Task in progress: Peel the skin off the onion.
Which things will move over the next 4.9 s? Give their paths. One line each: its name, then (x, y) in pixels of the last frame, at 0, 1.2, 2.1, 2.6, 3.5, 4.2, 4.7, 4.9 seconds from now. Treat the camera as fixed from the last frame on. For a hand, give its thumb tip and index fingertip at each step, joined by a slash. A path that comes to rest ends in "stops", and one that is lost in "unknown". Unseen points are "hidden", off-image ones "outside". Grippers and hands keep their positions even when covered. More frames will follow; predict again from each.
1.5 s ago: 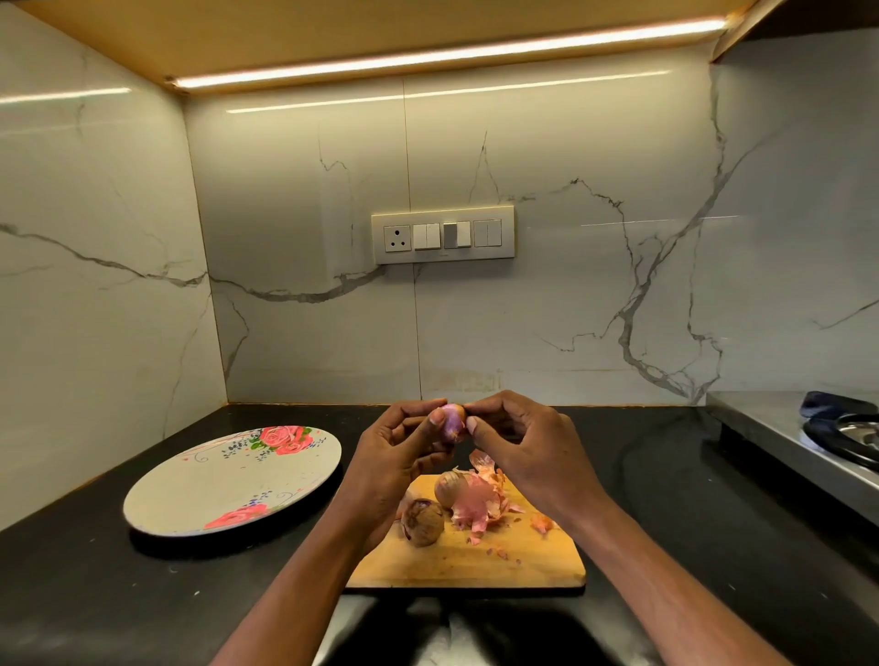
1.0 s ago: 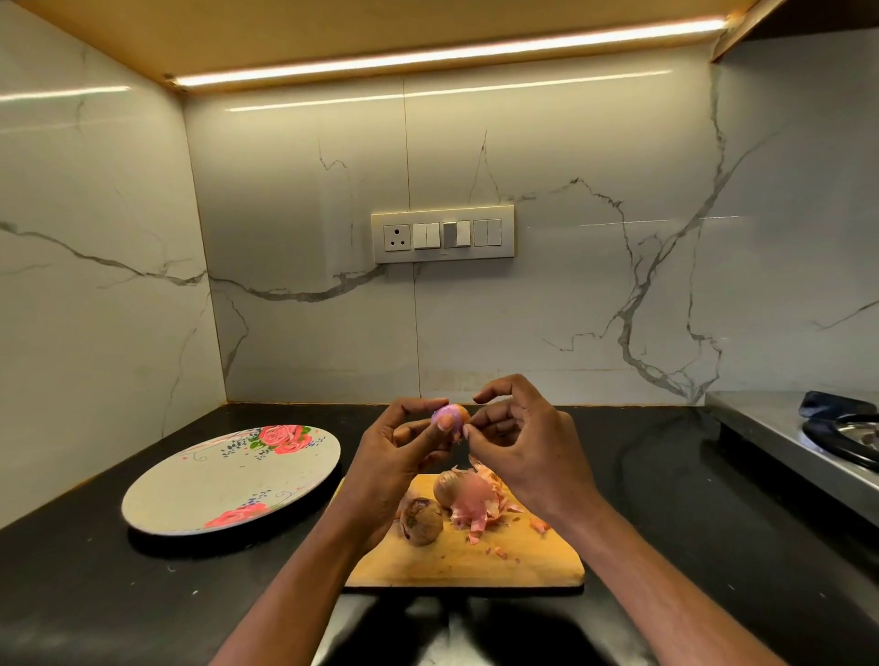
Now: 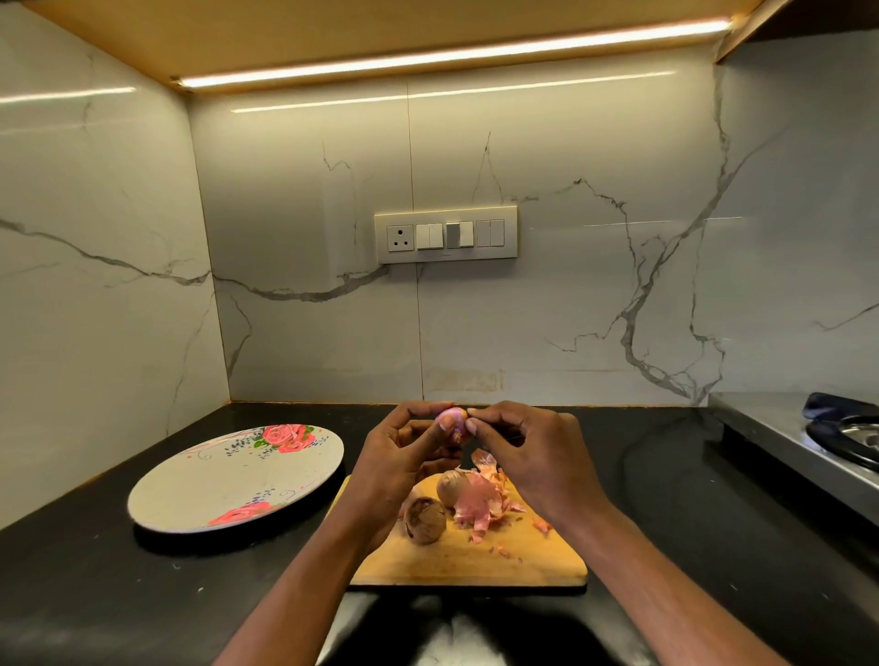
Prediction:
right hand: (469, 426)/(469, 409) (472, 428)/(471, 422) (475, 426)/(474, 420) (468, 422)/(478, 395) (467, 423)/(475, 390) (488, 414)/(508, 390) (482, 421)/(477, 404) (470, 416)/(470, 395)

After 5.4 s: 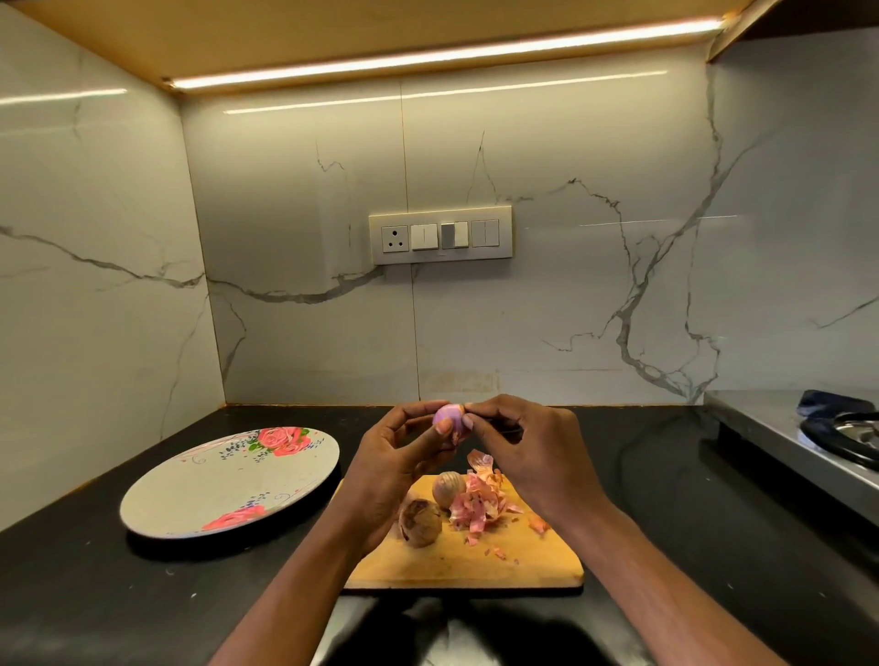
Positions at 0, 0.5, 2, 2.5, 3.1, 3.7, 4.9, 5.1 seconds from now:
small purple onion: (449, 420) (456, 424) (458, 429) (451, 425) (461, 429) (453, 433) stops
left hand: (449, 428)/(449, 406) (451, 434)/(452, 412) (454, 436)/(457, 416) (453, 432)/(450, 412) (456, 439)/(461, 414) stops
right hand: (465, 422)/(465, 405) (474, 421)/(475, 410) (476, 423)/(477, 417) (463, 427)/(472, 393) (496, 409)/(498, 397) (470, 430)/(467, 415) stops

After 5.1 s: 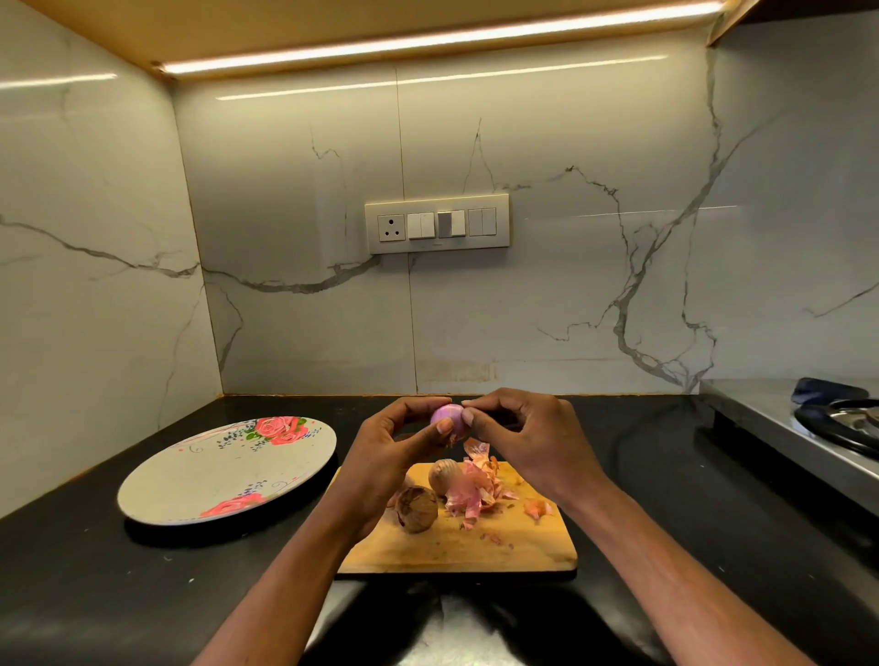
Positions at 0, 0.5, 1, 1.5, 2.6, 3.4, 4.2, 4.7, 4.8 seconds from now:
right hand: (467, 414)/(465, 404) (468, 417)/(469, 412) (461, 416)/(465, 394) (462, 417)/(486, 385) (463, 408)/(463, 393) stops

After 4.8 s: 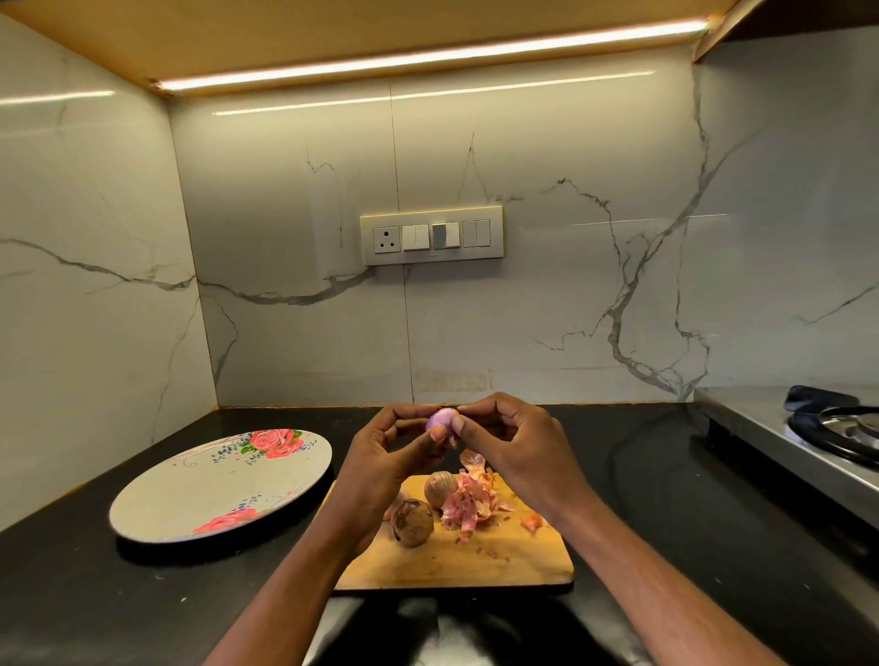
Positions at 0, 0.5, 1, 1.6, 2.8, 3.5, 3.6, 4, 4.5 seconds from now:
left hand: (444, 433)/(438, 410) (443, 431)/(432, 407) (449, 441)/(435, 407) (430, 426)/(438, 397) (427, 423)/(432, 404) (433, 430)/(437, 412) (433, 429)/(438, 412) (421, 424)/(435, 405) (441, 433)/(437, 411)
right hand: (455, 418)/(458, 411) (462, 418)/(462, 400) (460, 425)/(482, 402) (479, 416)/(471, 413) (463, 417)/(458, 407) (456, 424)/(462, 414) (459, 422)/(465, 412) (485, 419)/(478, 411) (456, 422)/(455, 410)

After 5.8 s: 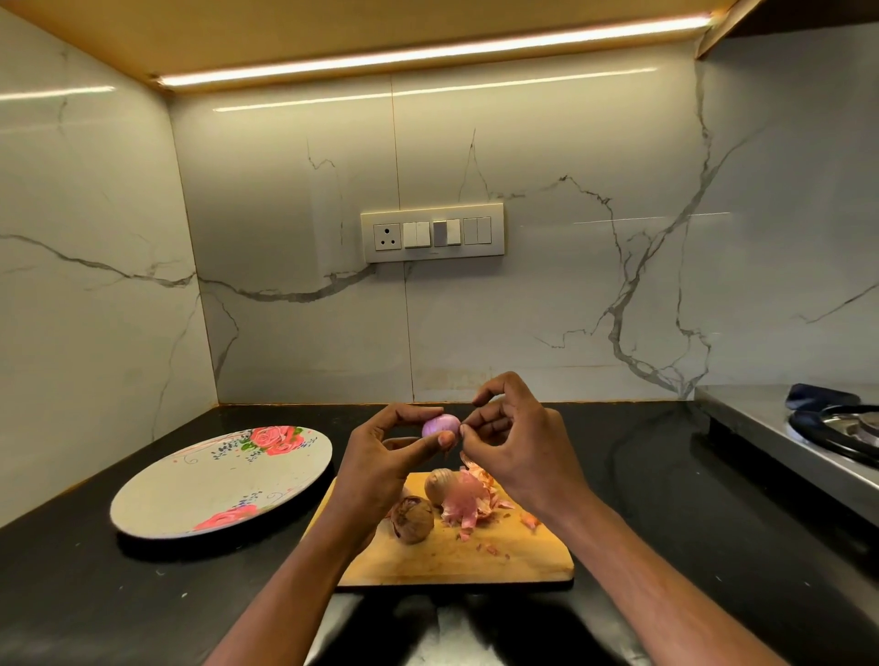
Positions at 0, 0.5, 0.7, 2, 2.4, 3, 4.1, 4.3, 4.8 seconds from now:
right hand: (458, 430)/(477, 401) (454, 425)/(458, 410) (460, 422)/(458, 411) (465, 416)/(478, 386) (458, 427)/(478, 395) (478, 415)/(471, 412) (458, 420)/(457, 415) (463, 422)/(463, 416) (469, 415)/(464, 407)

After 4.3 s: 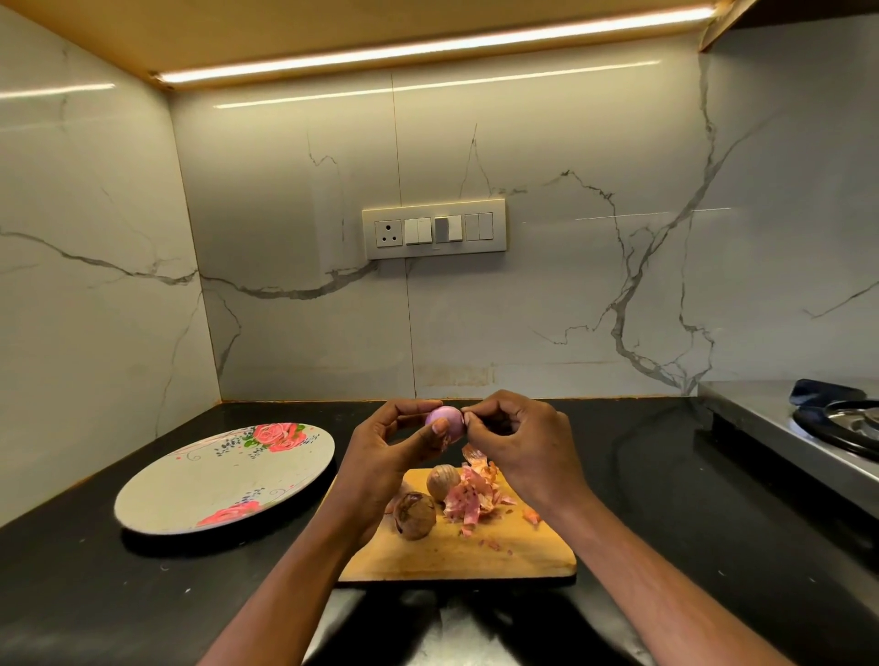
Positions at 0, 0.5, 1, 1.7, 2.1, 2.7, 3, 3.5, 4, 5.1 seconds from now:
left hand: (444, 428)/(440, 406) (442, 424)/(439, 404) (448, 430)/(439, 408) (427, 419)/(437, 400) (439, 423)/(433, 397) (433, 425)/(444, 400) (439, 432)/(449, 409) (425, 423)/(438, 404) (420, 422)/(442, 412) (431, 406)/(436, 405)
right hand: (465, 418)/(465, 413) (471, 412)/(466, 403) (458, 422)/(479, 398) (481, 415)/(475, 409) (462, 415)/(458, 397) (466, 415)/(461, 407) (468, 412)/(465, 411) (466, 423)/(465, 418) (455, 443)/(454, 417) (455, 425)/(453, 405)

